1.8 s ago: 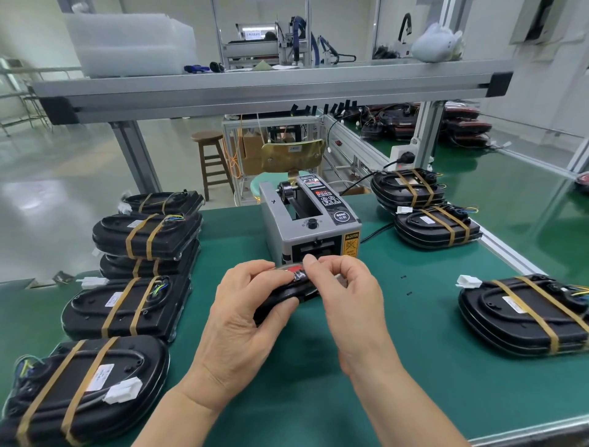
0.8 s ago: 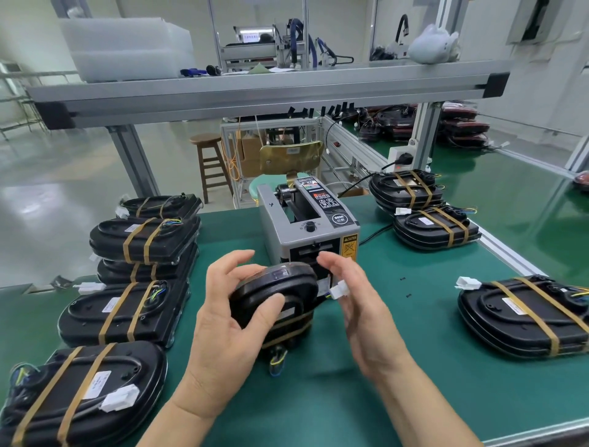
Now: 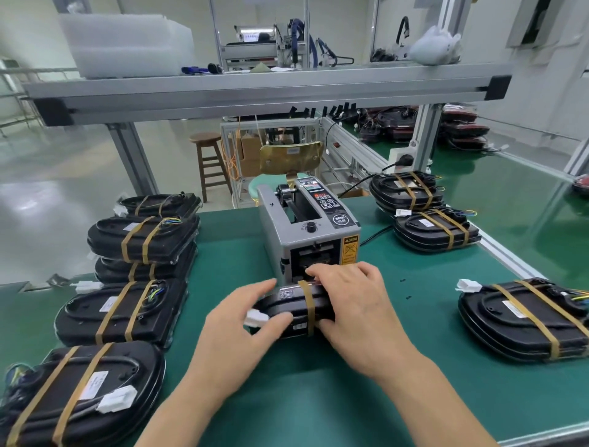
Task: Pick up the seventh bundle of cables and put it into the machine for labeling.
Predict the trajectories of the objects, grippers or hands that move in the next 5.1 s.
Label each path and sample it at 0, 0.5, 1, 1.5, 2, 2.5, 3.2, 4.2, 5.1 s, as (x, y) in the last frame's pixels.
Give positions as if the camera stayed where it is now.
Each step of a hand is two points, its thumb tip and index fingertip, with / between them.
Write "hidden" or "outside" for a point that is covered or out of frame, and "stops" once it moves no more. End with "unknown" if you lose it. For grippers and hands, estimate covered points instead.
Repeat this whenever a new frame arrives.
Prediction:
black banded lamp housing with cable: (302, 310) (308, 311) (297, 313) (286, 317) (296, 311) (286, 315) (286, 317) (287, 304) (217, 278)
left hand: (288, 315)/(278, 277) (275, 325)/(274, 288) (267, 329)/(259, 290) (253, 335)/(243, 296) (280, 320)/(264, 287) (283, 322)/(262, 291) (279, 324)/(278, 298) (287, 329)/(263, 295) (173, 250)/(162, 232)
right hand: (324, 319)/(307, 274) (325, 254)/(326, 255) (326, 259)/(330, 263) (318, 258)/(326, 263) (301, 268)/(297, 280) (287, 290)/(282, 303) (291, 294)/(289, 306) (279, 285)/(306, 260) (269, 276)/(289, 239)

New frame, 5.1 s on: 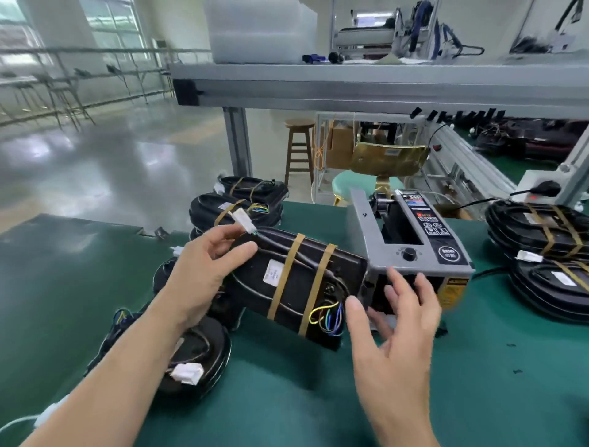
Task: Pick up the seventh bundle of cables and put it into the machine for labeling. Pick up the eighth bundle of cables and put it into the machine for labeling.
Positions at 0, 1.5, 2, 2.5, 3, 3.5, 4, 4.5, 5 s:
black banded lamp housing with cable: (293, 284) (209, 269) (197, 263) stops
black banded lamp housing with cable: outside outside outside outside outside outside (545, 386) (402, 362) (382, 354)
left hand: (258, 245)/(251, 225) (178, 229)/(165, 230) (230, 206)/(218, 190) (473, 323)/(489, 324) outside/(581, 382) outside (474, 366)/(469, 331) (339, 362)/(347, 317) (406, 361)/(413, 276)
right hand: (351, 304)/(380, 264) (241, 291)/(251, 257) (291, 293)/(287, 263) (530, 320)/(529, 307) outside outside (575, 344)/outside (425, 359)/(443, 320) (365, 357)/(411, 288)

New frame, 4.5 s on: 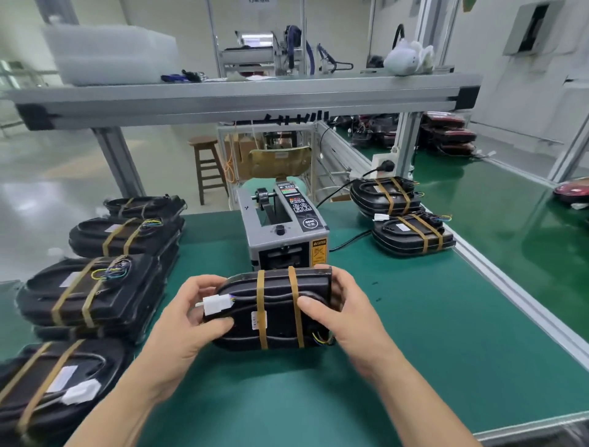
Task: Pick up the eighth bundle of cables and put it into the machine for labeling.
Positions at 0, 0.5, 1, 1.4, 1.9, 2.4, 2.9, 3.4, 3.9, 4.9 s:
black banded lamp housing with cable: (273, 309) (243, 301) (218, 292) (219, 292) (206, 297) (206, 296) (195, 289) (199, 292) (203, 288) (255, 295)
left hand: (234, 332)/(233, 291) (274, 306)/(271, 242) (235, 295)/(237, 263) (230, 295)/(234, 258) (221, 297)/(227, 260) (224, 289)/(237, 257) (205, 279)/(220, 259) (212, 280)/(234, 257) (215, 279)/(235, 257) (215, 281)/(221, 255)
right hand: (299, 305)/(310, 273) (247, 316)/(279, 253) (306, 268)/(302, 267) (292, 258)/(290, 264) (287, 267)/(286, 264) (294, 261)/(291, 262) (240, 259)/(234, 261) (239, 260)/(233, 267) (251, 250)/(267, 255) (263, 307)/(262, 261)

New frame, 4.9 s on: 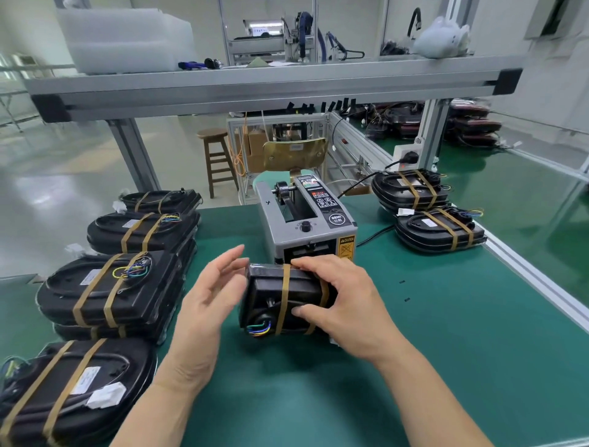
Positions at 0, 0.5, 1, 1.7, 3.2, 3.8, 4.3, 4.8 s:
black banded lamp housing with cable: (293, 300) (285, 310) (267, 318) (266, 320) (252, 322) (265, 312) stops
left hand: (244, 282)/(248, 253) (257, 323)/(248, 287) (237, 336)/(230, 299) (243, 334)/(231, 297) (220, 315)/(230, 304) (232, 298)/(232, 295) (212, 298)/(221, 282) (278, 303)/(276, 282)
right hand: (293, 309)/(291, 260) (334, 266)/(330, 263) (314, 255)/(316, 263) (317, 253)/(316, 264) (263, 295)/(270, 287) (319, 273)/(320, 267) (319, 254)/(318, 258) (314, 254)/(315, 258)

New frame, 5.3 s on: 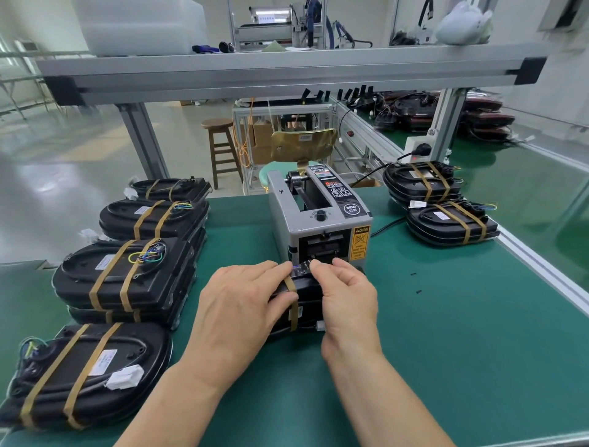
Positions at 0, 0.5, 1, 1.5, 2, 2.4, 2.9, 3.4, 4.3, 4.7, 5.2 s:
black banded lamp housing with cable: (285, 300) (285, 300) (286, 301) (286, 301) (286, 300) (287, 300) (283, 292) (249, 300) (249, 295) (264, 293) (274, 298)
left hand: (291, 299)/(286, 272) (292, 295)/(292, 264) (290, 300)/(288, 264) (293, 289)/(293, 270) (293, 288)/(291, 274) (290, 303)/(276, 275) (261, 288)/(267, 252) (272, 295)/(261, 246) (272, 307)/(258, 263) (284, 298)/(266, 255) (291, 296)/(273, 256)
right hand: (309, 259)/(304, 269) (303, 265)/(299, 276) (304, 258)/(311, 251) (304, 264)/(302, 276) (312, 248)/(323, 259) (297, 257)/(319, 255) (309, 298)/(317, 266) (291, 305)/(287, 263) (329, 246)/(327, 252) (300, 246)/(295, 250) (287, 258)/(283, 264)

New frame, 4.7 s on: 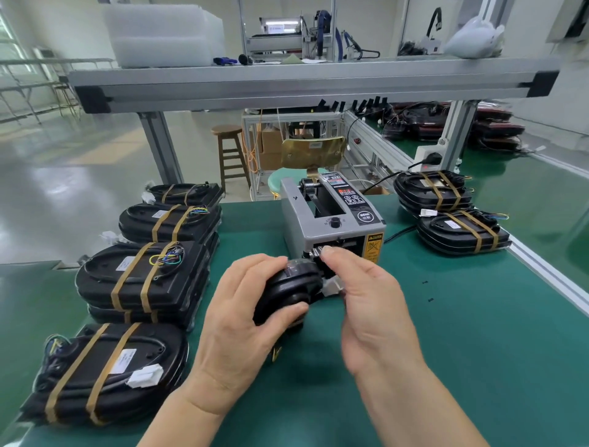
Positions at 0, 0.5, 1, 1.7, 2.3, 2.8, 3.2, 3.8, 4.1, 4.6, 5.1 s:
black banded lamp housing with cable: (283, 297) (294, 303) (294, 302) (291, 302) (294, 296) (318, 304) (323, 304) (285, 302) (289, 305) (302, 313) (299, 313)
left hand: (303, 302)/(285, 260) (310, 301)/(294, 261) (308, 299)/(297, 265) (306, 307)/(280, 258) (290, 286)/(254, 250) (297, 297)/(286, 267) (300, 323)/(294, 289) (264, 328)/(256, 280) (269, 326)/(258, 282) (289, 317)/(278, 296) (288, 317)/(276, 291)
right hand: (319, 252)/(313, 256) (306, 264)/(303, 270) (306, 256)/(309, 264) (285, 260)/(314, 244) (318, 306)/(315, 271) (337, 318)/(321, 273) (356, 250)/(353, 250) (343, 255)/(344, 257) (347, 255)/(345, 256) (305, 281)/(301, 288) (290, 288)/(289, 304)

